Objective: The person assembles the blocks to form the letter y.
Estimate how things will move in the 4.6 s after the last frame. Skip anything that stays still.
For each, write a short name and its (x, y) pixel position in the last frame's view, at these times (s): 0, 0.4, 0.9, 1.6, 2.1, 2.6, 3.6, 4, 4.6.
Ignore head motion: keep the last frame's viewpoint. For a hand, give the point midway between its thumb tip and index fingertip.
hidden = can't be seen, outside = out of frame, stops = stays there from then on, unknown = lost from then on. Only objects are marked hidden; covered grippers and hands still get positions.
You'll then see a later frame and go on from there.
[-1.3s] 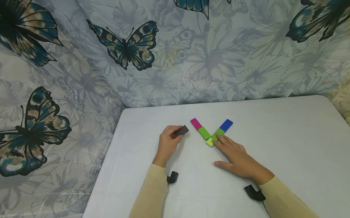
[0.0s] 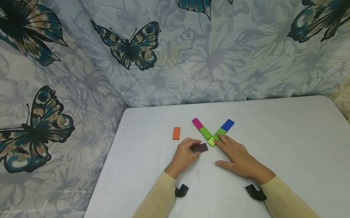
left hand: (205, 148) (201, 149) (202, 149) (205, 149) (205, 149) (205, 149) (197, 139) (184, 130) (168, 125)

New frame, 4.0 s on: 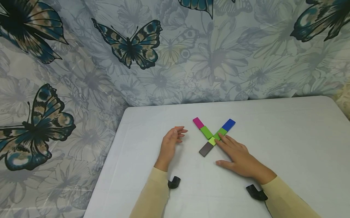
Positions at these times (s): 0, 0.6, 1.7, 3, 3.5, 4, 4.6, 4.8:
orange block: (177, 132) (177, 132) (176, 132) (179, 135) (180, 134) (181, 137) (183, 145) (184, 147)
left hand: (185, 129) (169, 124) (179, 132) (183, 136) (184, 135) (185, 137) (187, 145) (188, 147)

